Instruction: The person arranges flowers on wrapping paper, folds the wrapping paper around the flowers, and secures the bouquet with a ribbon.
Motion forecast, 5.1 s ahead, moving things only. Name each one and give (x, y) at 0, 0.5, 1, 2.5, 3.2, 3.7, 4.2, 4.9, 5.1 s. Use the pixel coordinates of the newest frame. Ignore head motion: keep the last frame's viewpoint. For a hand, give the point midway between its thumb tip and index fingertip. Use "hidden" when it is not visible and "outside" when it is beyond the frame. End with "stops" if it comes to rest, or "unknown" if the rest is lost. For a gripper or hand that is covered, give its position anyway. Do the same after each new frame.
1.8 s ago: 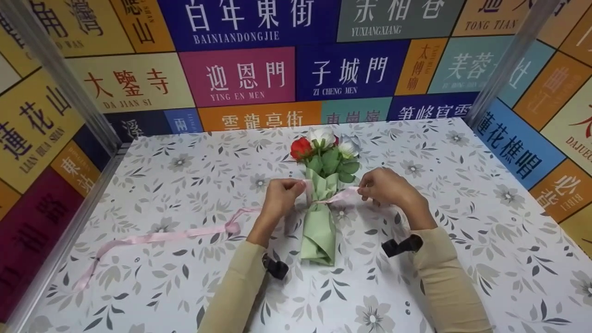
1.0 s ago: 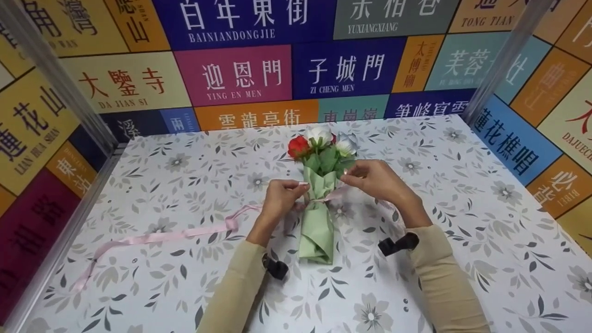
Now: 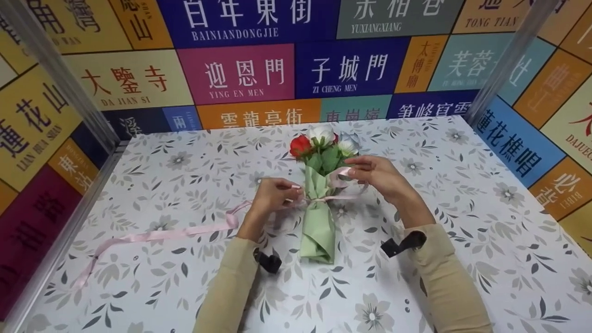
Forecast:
pink satin ribbon: (232, 219) (232, 218) (231, 218) (238, 208) (241, 205) (274, 199) (276, 197) (252, 200) (256, 198)
left hand: (306, 185) (309, 192) (308, 194) (295, 165) (300, 156) (270, 168) (275, 198) (308, 199) (323, 201)
right hand: (351, 163) (314, 148) (318, 147) (316, 182) (319, 181) (323, 177) stops

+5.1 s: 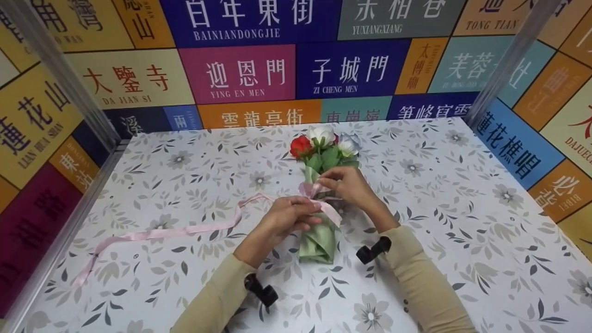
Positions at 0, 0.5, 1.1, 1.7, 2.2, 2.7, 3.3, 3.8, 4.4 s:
left hand: (322, 201) (339, 214) (318, 186) (317, 183) (309, 181) (312, 182) (316, 184) (325, 190) (310, 181)
right hand: (324, 176) (323, 178) (319, 181) (322, 194) (341, 199) (325, 188) (329, 189) (328, 185) (325, 185)

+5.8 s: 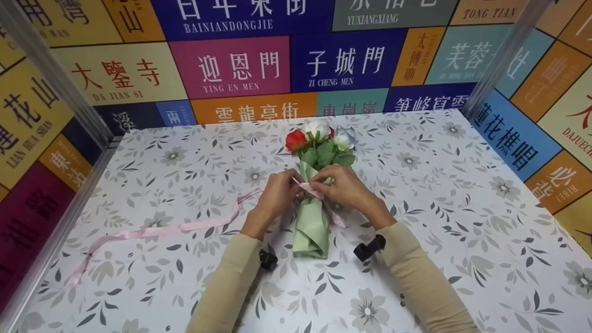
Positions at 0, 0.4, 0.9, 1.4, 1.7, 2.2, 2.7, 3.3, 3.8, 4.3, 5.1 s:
pink satin ribbon: (249, 195) (247, 196) (242, 200) (239, 201) (240, 200) (239, 200) (240, 200) (241, 201) (232, 219) stops
left hand: (309, 181) (311, 181) (302, 179) (293, 182) (292, 183) (292, 185) (296, 187) (296, 188) (303, 193) stops
right hand: (316, 179) (320, 177) (328, 172) (336, 171) (339, 171) (338, 168) (302, 190) (331, 203) (333, 182) (324, 180) (331, 177)

